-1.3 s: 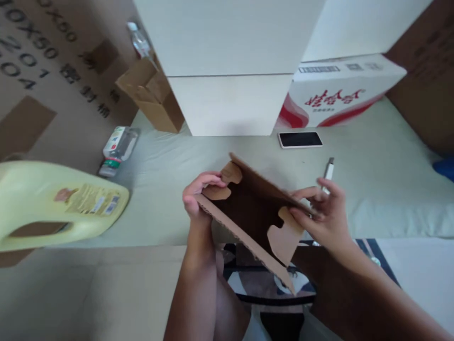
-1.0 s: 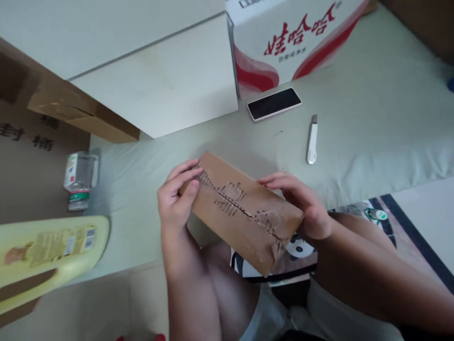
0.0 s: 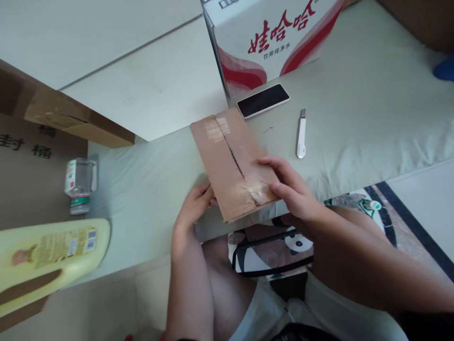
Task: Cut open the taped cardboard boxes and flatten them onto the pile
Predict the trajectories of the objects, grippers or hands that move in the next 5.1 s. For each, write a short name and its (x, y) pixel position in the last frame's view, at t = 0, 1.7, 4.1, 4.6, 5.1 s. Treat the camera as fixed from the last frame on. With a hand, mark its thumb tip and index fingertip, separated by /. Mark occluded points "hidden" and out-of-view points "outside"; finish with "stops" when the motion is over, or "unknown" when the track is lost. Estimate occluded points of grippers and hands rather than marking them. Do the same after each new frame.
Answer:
small brown cardboard box: (233, 163) (237, 162) (238, 160) (236, 188) (220, 163)
white utility knife: (302, 134) (301, 211) hidden hidden hidden
left hand: (211, 184)/(209, 178) (203, 174)/(204, 160) (161, 181)/(177, 174) unknown
right hand: (269, 186)/(254, 164) (287, 213)/(274, 210) (268, 179)/(279, 192) (275, 191)/(287, 199) (286, 164)/(287, 157)

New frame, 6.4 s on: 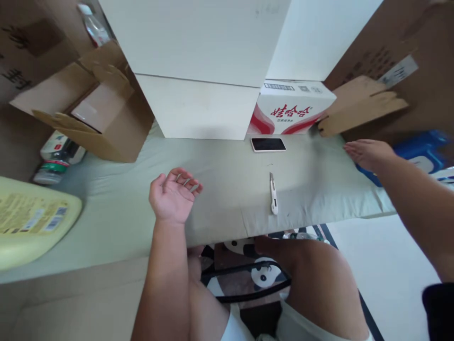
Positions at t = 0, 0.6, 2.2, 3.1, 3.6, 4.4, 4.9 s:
small brown cardboard box: (92, 116) (92, 116) (217, 164) (232, 164) (233, 163) (240, 164) (247, 176)
white utility knife: (273, 194) (273, 194) (273, 194) (273, 194) (274, 193) (292, 191) (303, 209)
left hand: (164, 173)/(179, 173) (132, 181)/(144, 184) (196, 167)/(205, 171) (217, 173)/(215, 174) (224, 174)/(214, 171) (224, 178)/(227, 183) (229, 178)/(226, 160)

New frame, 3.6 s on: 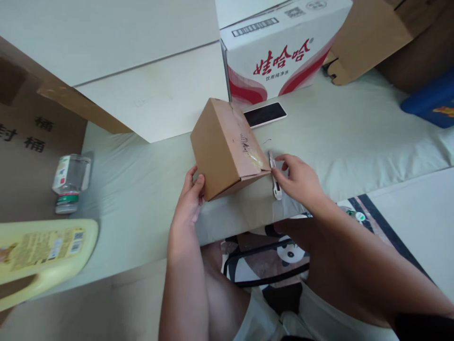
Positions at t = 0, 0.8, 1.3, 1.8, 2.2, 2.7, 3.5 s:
small brown cardboard box: (227, 149) (230, 151) (232, 166) (246, 163) stops
white utility knife: (275, 176) (285, 177) (298, 202) (306, 209) (314, 215) (313, 214) (328, 222)
left hand: (204, 172)/(199, 167) (208, 174)/(217, 177) (201, 180)/(197, 157) (226, 181)/(230, 163) stops
right hand: (270, 172)/(270, 163) (268, 190)/(272, 173) (282, 209)/(277, 190) unknown

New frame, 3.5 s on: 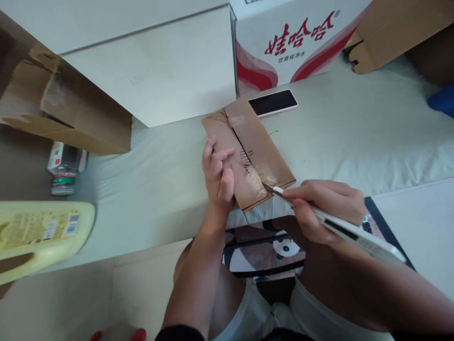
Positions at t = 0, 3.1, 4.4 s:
small brown cardboard box: (248, 154) (232, 189) outside
white utility knife: (337, 225) hidden (253, 180)
left hand: (229, 172)/(233, 153) (177, 166)/(180, 174) (165, 171)/(170, 173)
right hand: (302, 200)/(291, 207) (291, 161)/(285, 171) (426, 45)/(448, 56)

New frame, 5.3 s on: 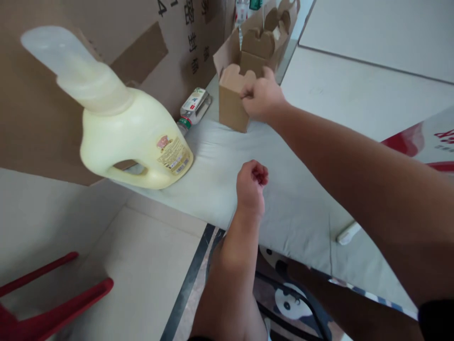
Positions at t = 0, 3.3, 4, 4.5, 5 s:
small brown cardboard box: (238, 93) (326, 208) (309, 209) (319, 215) (315, 215)
white utility knife: (349, 232) (349, 232) (381, 225) (405, 249) (448, 292)
left hand: (252, 163)/(256, 174) (346, 167)/(297, 143) (317, 170)/(316, 164) (313, 174)/(323, 169) (314, 174)/(322, 169)
right hand: (246, 105)/(242, 104) (394, 271)/(384, 230) (393, 236)/(371, 218) unknown

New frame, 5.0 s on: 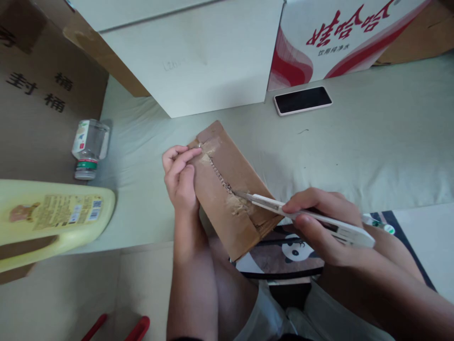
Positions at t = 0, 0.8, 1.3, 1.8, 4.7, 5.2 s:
small brown cardboard box: (233, 191) (234, 191) (234, 189) (237, 190) (268, 169) (271, 157)
white utility knife: (309, 218) (325, 228) (314, 219) (332, 235) hidden hidden
right hand: (291, 215)/(285, 218) (298, 222)/(292, 232) (299, 216)/(292, 220) (304, 224)/(300, 237) (348, 183)/(298, 165) unknown

